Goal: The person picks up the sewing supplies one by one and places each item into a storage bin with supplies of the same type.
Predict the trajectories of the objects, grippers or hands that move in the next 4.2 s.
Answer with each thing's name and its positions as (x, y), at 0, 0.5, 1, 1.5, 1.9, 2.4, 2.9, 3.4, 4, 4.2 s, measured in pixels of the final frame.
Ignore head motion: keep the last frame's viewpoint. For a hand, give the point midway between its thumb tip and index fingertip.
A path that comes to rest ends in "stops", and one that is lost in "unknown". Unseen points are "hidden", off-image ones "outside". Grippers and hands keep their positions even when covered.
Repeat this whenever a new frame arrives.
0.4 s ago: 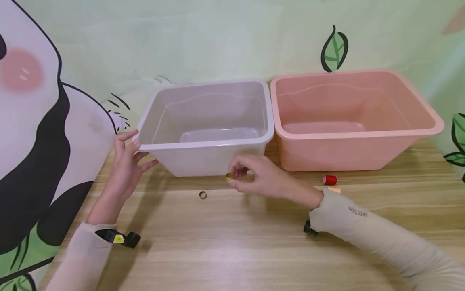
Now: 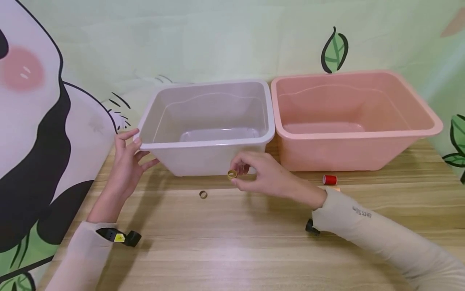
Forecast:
shiny gold thimble ring: (232, 174) (231, 174) (231, 172) (232, 169) (233, 164) (235, 159) (239, 156) (240, 153) (241, 148) (242, 145)
right hand: (230, 175) (229, 175) (230, 172) (230, 169) (231, 166) (233, 161) (236, 158) (236, 155) (238, 150) (239, 148)

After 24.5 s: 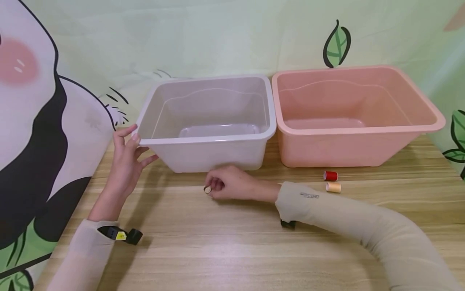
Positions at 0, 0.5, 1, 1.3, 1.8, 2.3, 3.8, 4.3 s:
dark brass thimble ring: (207, 190) (210, 185) (209, 188) (209, 187) (212, 184) (212, 183) (218, 178) (220, 177)
right hand: (209, 188) (212, 184) (209, 186) (209, 185) (212, 181) (212, 180) (218, 176) (219, 176)

